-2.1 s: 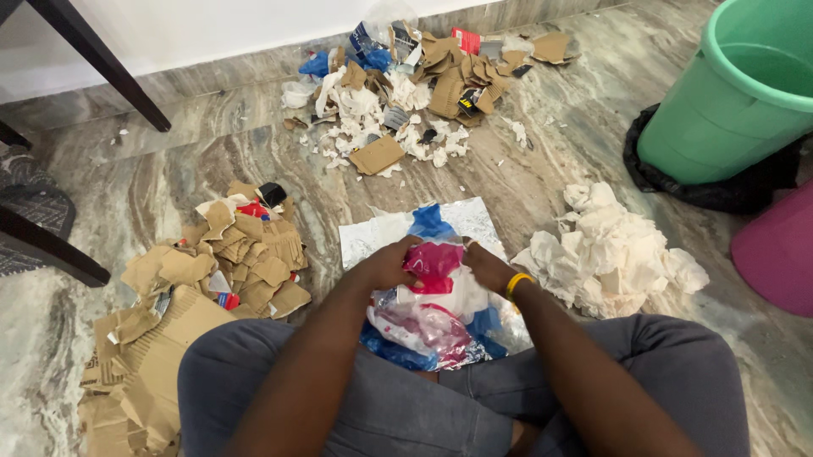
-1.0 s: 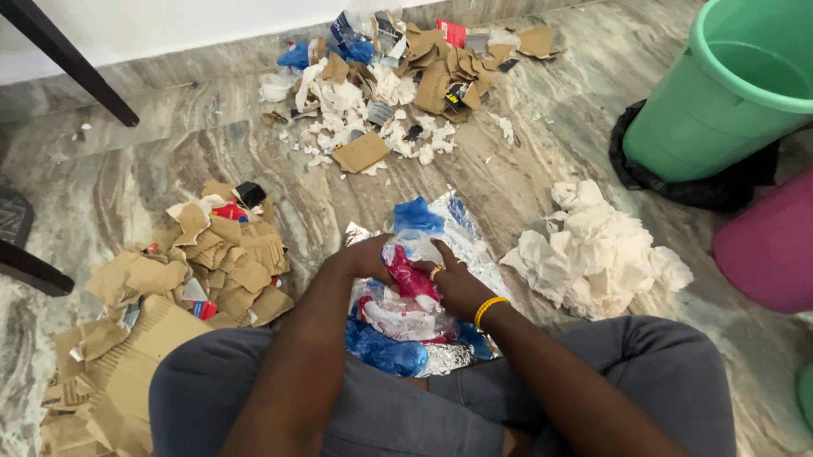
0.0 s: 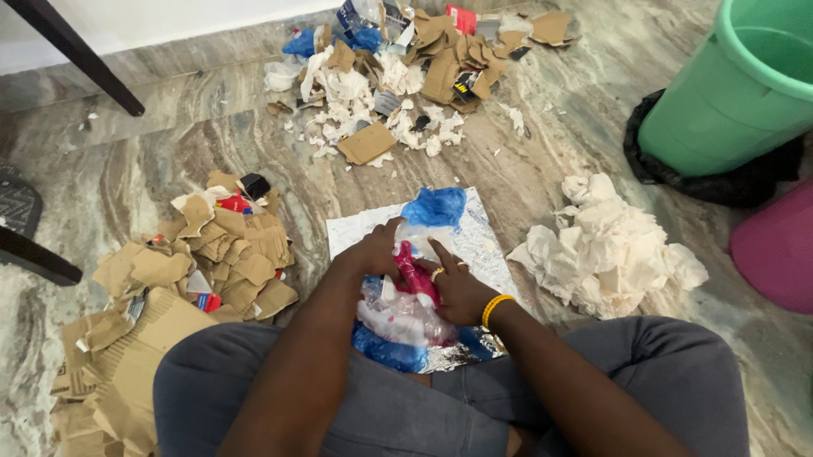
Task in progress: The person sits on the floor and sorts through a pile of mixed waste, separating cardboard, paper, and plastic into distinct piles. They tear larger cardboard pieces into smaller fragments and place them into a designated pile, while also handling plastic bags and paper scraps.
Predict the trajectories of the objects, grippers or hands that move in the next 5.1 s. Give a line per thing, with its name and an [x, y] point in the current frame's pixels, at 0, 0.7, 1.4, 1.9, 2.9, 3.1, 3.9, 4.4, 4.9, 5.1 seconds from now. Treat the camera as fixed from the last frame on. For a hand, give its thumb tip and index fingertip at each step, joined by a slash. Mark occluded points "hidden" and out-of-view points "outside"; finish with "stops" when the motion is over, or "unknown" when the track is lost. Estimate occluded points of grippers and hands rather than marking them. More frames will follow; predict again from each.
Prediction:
pink and clear plastic bag: [414, 273] [435, 280] [425, 293] [422, 271] stops
rectangular brown cardboard piece: [366, 143] [366, 143] [366, 143] [366, 143] [366, 143] [366, 143] [361, 112] [368, 52] [346, 71] [321, 53]
left hand: [399, 287]/[399, 220] [413, 296]/[412, 204] [435, 265]/[444, 221] [442, 246]/[437, 206] [391, 150]/[395, 145] [336, 140]/[340, 138] [332, 124]/[334, 115] [326, 69]/[310, 51] [297, 85]/[301, 74] [270, 74]/[275, 64]
right hand: [438, 308]/[427, 284] [483, 259]/[475, 249] [580, 200]/[580, 195] [465, 233]/[472, 212] [404, 179]/[400, 147] [392, 155]/[390, 135] [387, 115]/[382, 103] [406, 78]/[408, 59] [398, 87]/[400, 63] [387, 67]/[386, 56]

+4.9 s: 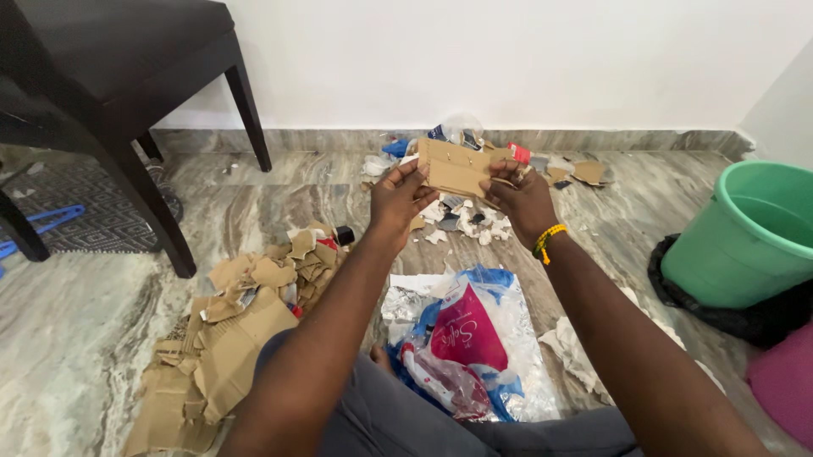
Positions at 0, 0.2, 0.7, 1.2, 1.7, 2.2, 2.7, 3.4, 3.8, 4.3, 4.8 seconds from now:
rectangular brown cardboard piece: [455, 169] [445, 155] [337, 188] [239, 298] [231, 317] stops
black cardboard scrap with white print and brown back: hidden [412, 222] [412, 222] [412, 222] [412, 222] [412, 222] [412, 222] [410, 221] [409, 225] [451, 200] [417, 195]
left hand: [424, 170]/[425, 165] [414, 161]/[415, 156] [309, 204]/[309, 192] [232, 327]/[205, 316] [224, 337]/[198, 314] [253, 292]/[220, 257] [405, 192]/[400, 189] [406, 230]/[412, 234] [405, 217]/[403, 215] [430, 186]/[440, 191] [397, 194]/[403, 193]
right hand: [488, 184]/[493, 170] [487, 170]/[487, 164] [378, 200]/[369, 185] [265, 299]/[261, 277] [256, 333]/[246, 307] [301, 302]/[283, 283] [421, 230]/[416, 218] [425, 241]/[421, 241] [440, 232]/[442, 218] [465, 199]/[464, 194] [438, 196]/[435, 189]

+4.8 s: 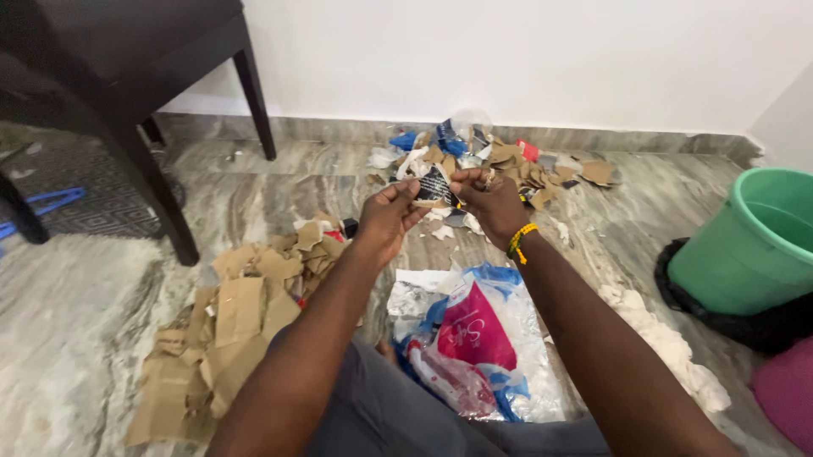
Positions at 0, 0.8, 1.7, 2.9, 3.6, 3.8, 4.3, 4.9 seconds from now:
black cardboard scrap with white print and brown back: [434, 187] [237, 276] [230, 304] hidden [235, 321] stops
left hand: [415, 185]/[421, 185] [222, 279]/[219, 274] [216, 310]/[215, 302] [267, 264]/[269, 247] [463, 193]/[471, 180] [472, 206]/[471, 199] [484, 201]/[475, 203] [468, 198]/[469, 201]
right hand: [457, 188]/[454, 181] [260, 294]/[250, 269] [263, 336]/[256, 318] [273, 298]/[267, 272] [494, 225]/[487, 213] [514, 230]/[507, 218] [520, 204]/[519, 198] [516, 197]/[514, 197]

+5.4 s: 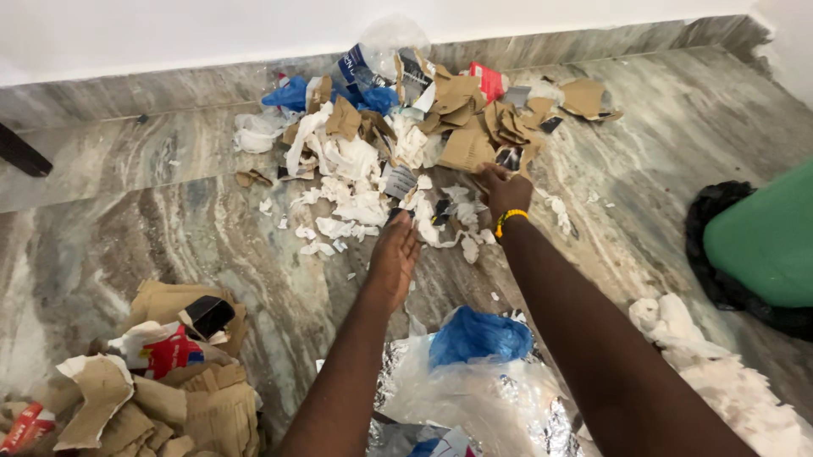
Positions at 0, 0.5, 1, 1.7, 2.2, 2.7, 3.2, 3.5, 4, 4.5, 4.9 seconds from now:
squarish corrugated cardboard piece: [466, 150] [531, 185] [553, 284] outside outside outside outside outside outside stops
black and yellow packaging scrap: [508, 157] [508, 157] [508, 157] [508, 157] [508, 157] [508, 157] [508, 157] [508, 157] [508, 157] [508, 157] [501, 174]
left hand: [400, 222]/[407, 213] [426, 207]/[434, 195] [518, 285]/[525, 266] outside outside outside outside outside [251, 324]/[239, 287] [492, 229]/[486, 215] [510, 184]/[503, 176]
right hand: [484, 170]/[484, 169] [552, 217]/[552, 211] [634, 322]/[618, 305] outside outside outside outside outside [328, 384]/[302, 348] [563, 246]/[557, 221] [557, 178]/[552, 164]

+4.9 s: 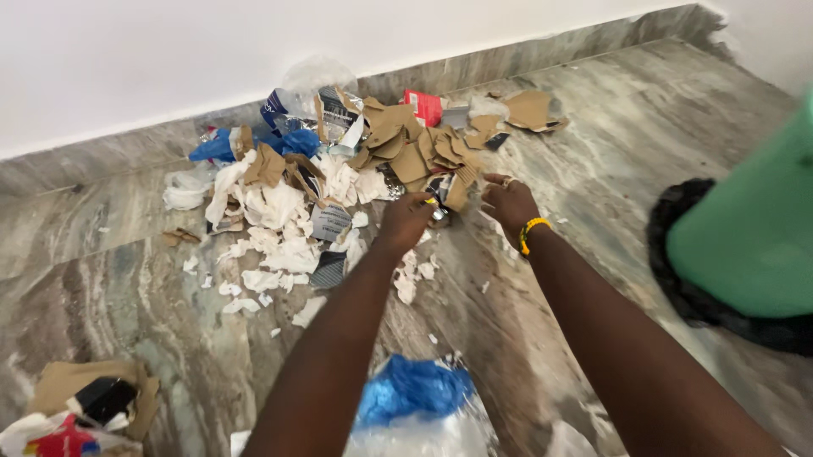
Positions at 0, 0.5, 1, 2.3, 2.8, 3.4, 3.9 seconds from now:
large creased cardboard piece: [455, 165] [466, 140] [524, 118] [385, 219] [126, 387] outside outside
black and yellow packaging scrap: [436, 194] [430, 188] [405, 190] hidden hidden hidden hidden
left hand: [434, 207]/[430, 198] [427, 200]/[427, 208] [412, 199]/[391, 194] [296, 232]/[321, 205] outside outside outside
right hand: [487, 193]/[483, 178] [483, 168]/[483, 158] [562, 142]/[569, 126] [454, 311]/[472, 245] outside/[193, 371] outside outside

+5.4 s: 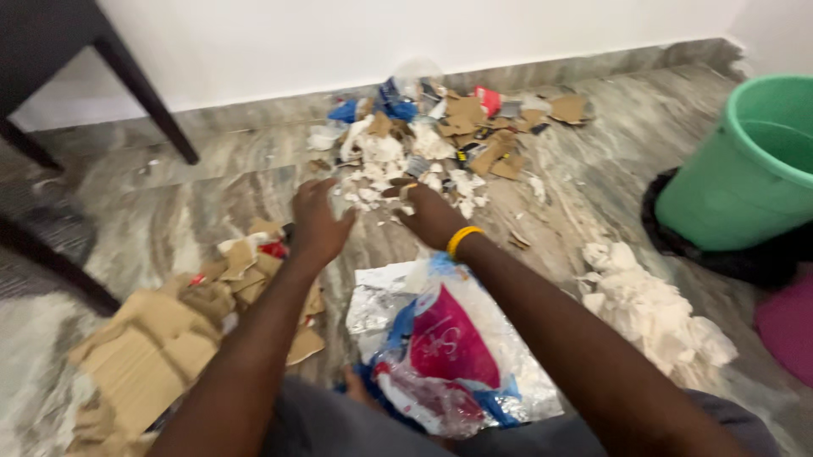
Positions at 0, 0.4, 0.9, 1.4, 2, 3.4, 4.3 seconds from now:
small black cardboard scrap: [518, 239] [518, 239] [523, 232] [572, 197] [555, 171] [127, 296] hidden
left hand: [354, 212]/[333, 179] [514, 209]/[507, 192] [511, 236]/[516, 229] [564, 193]/[557, 192] [539, 165]/[540, 167] [92, 312]/[103, 296] [136, 306]/[132, 285]
right hand: [397, 213]/[387, 196] [529, 245]/[523, 230] [531, 251]/[527, 233] [582, 202]/[589, 194] [579, 172]/[581, 163] [159, 299]/[146, 287] [176, 352]/[161, 325]

